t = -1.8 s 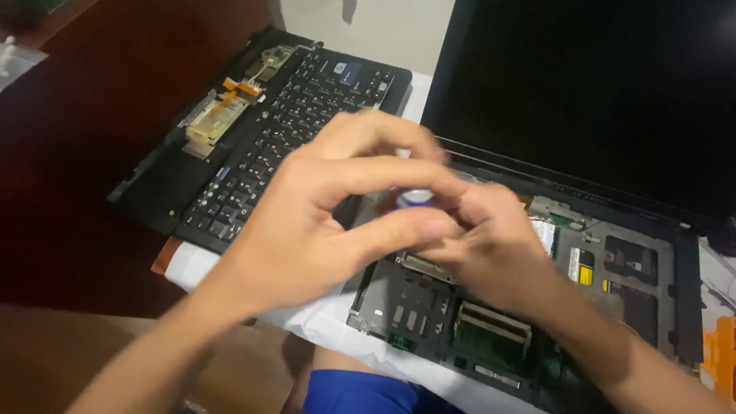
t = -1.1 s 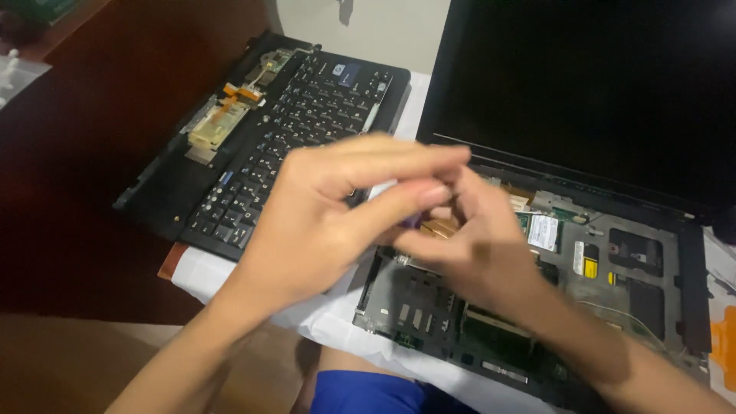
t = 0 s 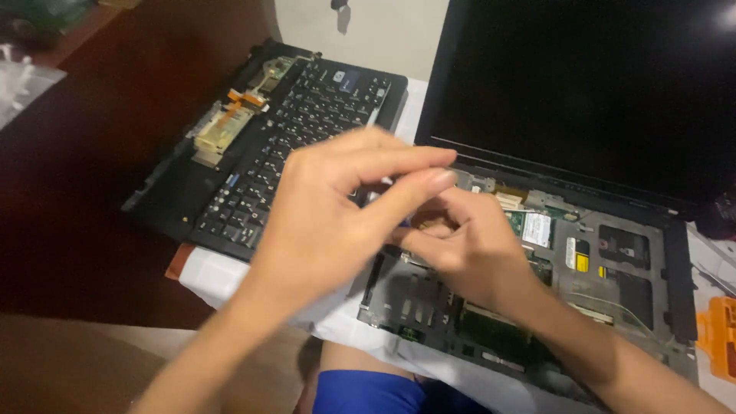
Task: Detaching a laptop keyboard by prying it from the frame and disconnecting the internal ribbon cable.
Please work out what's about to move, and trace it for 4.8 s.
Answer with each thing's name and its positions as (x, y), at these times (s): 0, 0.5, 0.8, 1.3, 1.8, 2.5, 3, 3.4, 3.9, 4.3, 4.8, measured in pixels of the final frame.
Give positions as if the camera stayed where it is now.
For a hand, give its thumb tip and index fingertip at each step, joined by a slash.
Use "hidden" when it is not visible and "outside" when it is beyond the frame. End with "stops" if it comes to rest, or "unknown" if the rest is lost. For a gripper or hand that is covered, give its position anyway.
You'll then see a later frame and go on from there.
blue and grey screwdriver: (405, 216) (413, 220) (404, 217) hidden hidden (396, 226) (380, 230) (361, 226) (323, 225) (400, 264) (554, 320)
left hand: (442, 182)/(453, 156) (441, 197)/(472, 181) (417, 188)/(458, 196) (481, 141)/(441, 235) (483, 171)/(396, 213) (454, 116)/(398, 202) (394, 163)/(328, 202) (342, 119)/(325, 215) (239, 155)/(259, 240) (304, 291)/(316, 333) (548, 381)/(523, 377)
right hand: (389, 233)/(399, 233) (395, 236)/(381, 210) (387, 235)/(386, 229) (395, 238)/(409, 225) (388, 252)/(395, 235) (391, 242)/(406, 220) (388, 244)/(387, 228) (407, 246)/(397, 236) (420, 242)/(401, 253) (416, 284)/(422, 236) (536, 323)/(516, 296)

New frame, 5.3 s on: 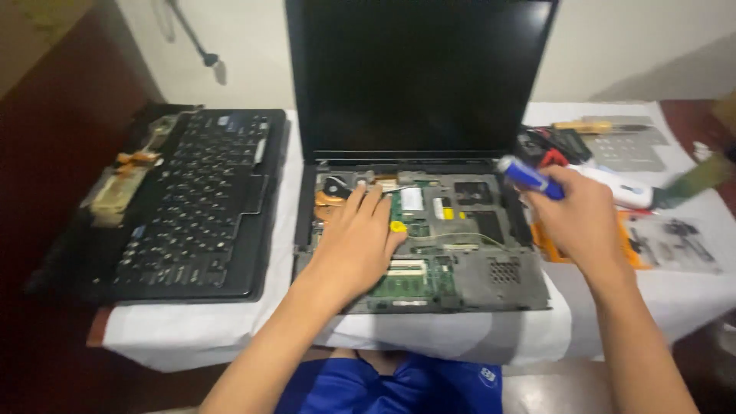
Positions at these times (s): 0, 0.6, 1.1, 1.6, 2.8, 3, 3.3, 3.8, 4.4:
blue and grey screwdriver: (536, 181) (453, 191) (442, 202) (453, 192) (572, 64) stops
left hand: (403, 235)/(386, 199) (378, 185)/(382, 173) (379, 185)/(384, 175) (411, 187)/(422, 176) (481, 185)/(488, 173) (509, 187)/(502, 173) (521, 202)/(498, 175) (525, 217)/(505, 172) (438, 188)/(409, 167)
right hand: (529, 192)/(530, 185) (473, 189)/(438, 172) (459, 195)/(433, 178) (474, 192)/(443, 170) (545, 64)/(537, 62) (545, 61)/(539, 55) (543, 63)/(541, 54) (546, 65)/(533, 54) (537, 64)/(556, 54)

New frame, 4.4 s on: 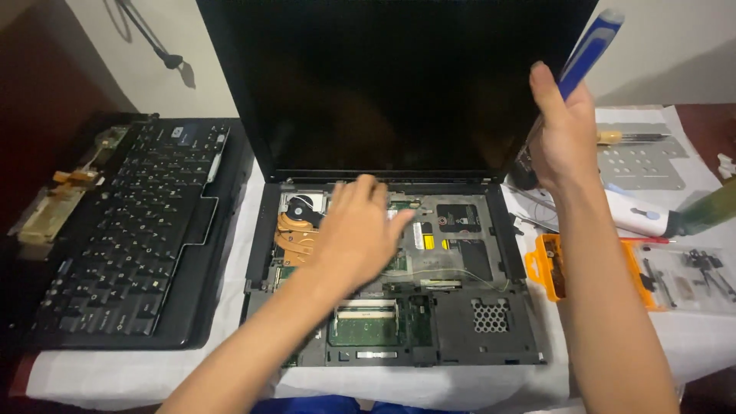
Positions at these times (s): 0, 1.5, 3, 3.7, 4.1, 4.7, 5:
left hand: (417, 214)/(386, 186) (349, 211)/(357, 193) (412, 214)/(435, 200) (459, 194)/(467, 190) (459, 193)/(461, 197) (439, 224)/(433, 215) (273, 235)/(254, 216)
right hand: (533, 70)/(557, 56) (535, 70)/(552, 55) (541, 80)/(541, 61) (544, 81)/(538, 66) (543, 82)/(540, 67) (529, 76)/(553, 56) (528, 73)/(548, 56)

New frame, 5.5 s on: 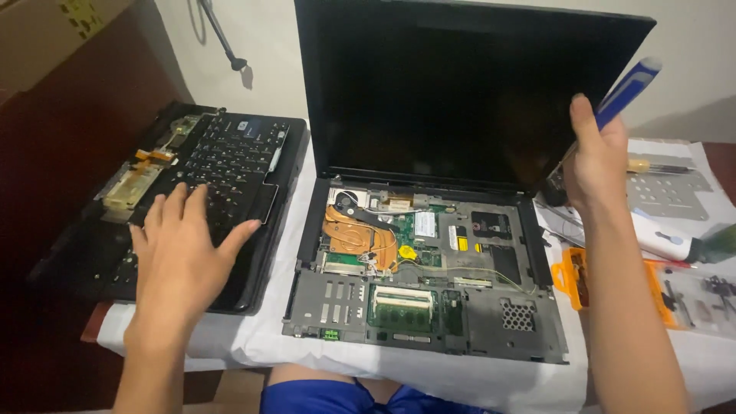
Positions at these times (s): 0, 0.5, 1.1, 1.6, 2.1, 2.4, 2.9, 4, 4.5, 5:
blue and grey screwdriver: (615, 103) (619, 102) (614, 101) (612, 104) (616, 102) (619, 100) (621, 100) (619, 104) (610, 106) (596, 113)
black laptop keyboard: (213, 198) (213, 198) (213, 198) (213, 198) (213, 198) (221, 203) (293, 129) (430, 230) (442, 207) (442, 176)
open black laptop: (425, 182) (427, 181) (427, 182) (426, 180) (427, 183) (426, 183) (428, 181) (431, 178) (427, 176) (431, 157)
left hand: (254, 222)/(198, 186) (321, 245)/(307, 210) (484, 294)/(477, 243) (476, 290)/(475, 243) (289, 217)/(212, 177) (271, 202)/(228, 183) (235, 217)/(240, 183) (390, 279)/(431, 262) (420, 211)/(440, 206) (430, 168)/(445, 145)
right hand: (574, 97)/(598, 87) (576, 103)/(594, 89) (576, 100)/(587, 93) (584, 109)/(581, 94) (575, 101)/(582, 89) (574, 96)/(596, 86) (581, 101)/(582, 94) (578, 106)/(577, 96) (572, 105)/(587, 93) (564, 111)/(570, 106)

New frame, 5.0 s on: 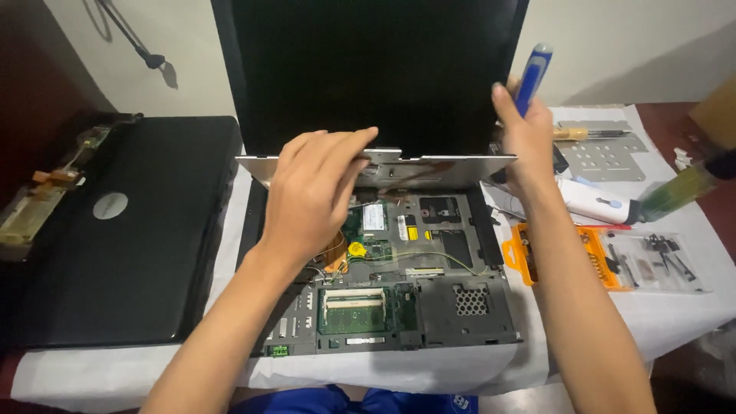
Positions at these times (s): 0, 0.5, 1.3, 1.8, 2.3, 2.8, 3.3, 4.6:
blue and grey screwdriver: (529, 85) (522, 176) (515, 229) (511, 235) (509, 244) (508, 244) (507, 245) (520, 242)
black laptop keyboard: (374, 169) (371, 176) (369, 202) stops
open black laptop: (370, 147) (375, 168) stops
left hand: (361, 161)/(371, 135) (361, 169)/(376, 148) (356, 241)/(379, 239) (359, 258)/(378, 244) (323, 275)/(390, 240) (337, 278)/(389, 242) (345, 300)/(380, 262) (350, 291)/(393, 252)
right hand: (496, 86)/(505, 80) (479, 185)/(467, 151) (479, 240)/(461, 208) (506, 238)/(462, 213) (472, 251)/(458, 217) (471, 248)/(458, 216) (474, 251)/(458, 218) (473, 240)/(472, 211)

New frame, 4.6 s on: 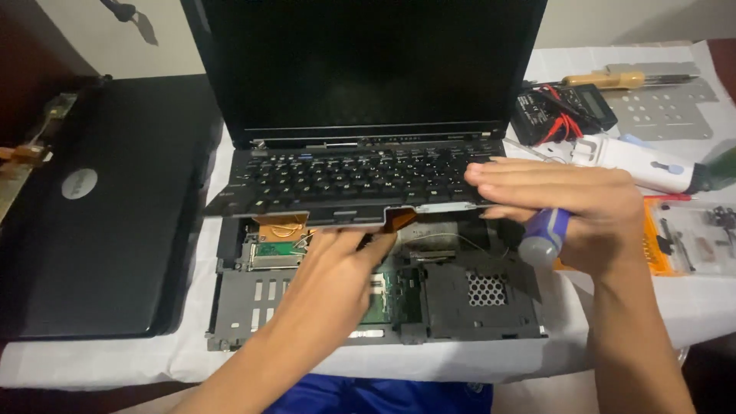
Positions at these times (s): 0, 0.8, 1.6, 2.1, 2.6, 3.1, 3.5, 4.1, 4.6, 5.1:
blue and grey screwdriver: (549, 230) (537, 231) (537, 235) (536, 238) (535, 231) (536, 228) (537, 229) stops
left hand: (343, 279)/(392, 234) (354, 246)/(380, 229) (389, 243)/(395, 239) (371, 257)/(396, 249) (363, 245)/(323, 278) (377, 237)/(325, 270) (381, 240)/(321, 268) (370, 230)/(381, 225) (388, 237)/(383, 248) (376, 238)/(333, 284)
right hand: (488, 225)/(487, 189) (491, 202)/(480, 190) (484, 218)/(479, 196) (485, 225)/(476, 195) (490, 215)/(479, 191) (492, 230)/(483, 197) (487, 231)/(481, 194) (501, 224)/(481, 197) (499, 218)/(481, 195) (485, 227)/(478, 197)

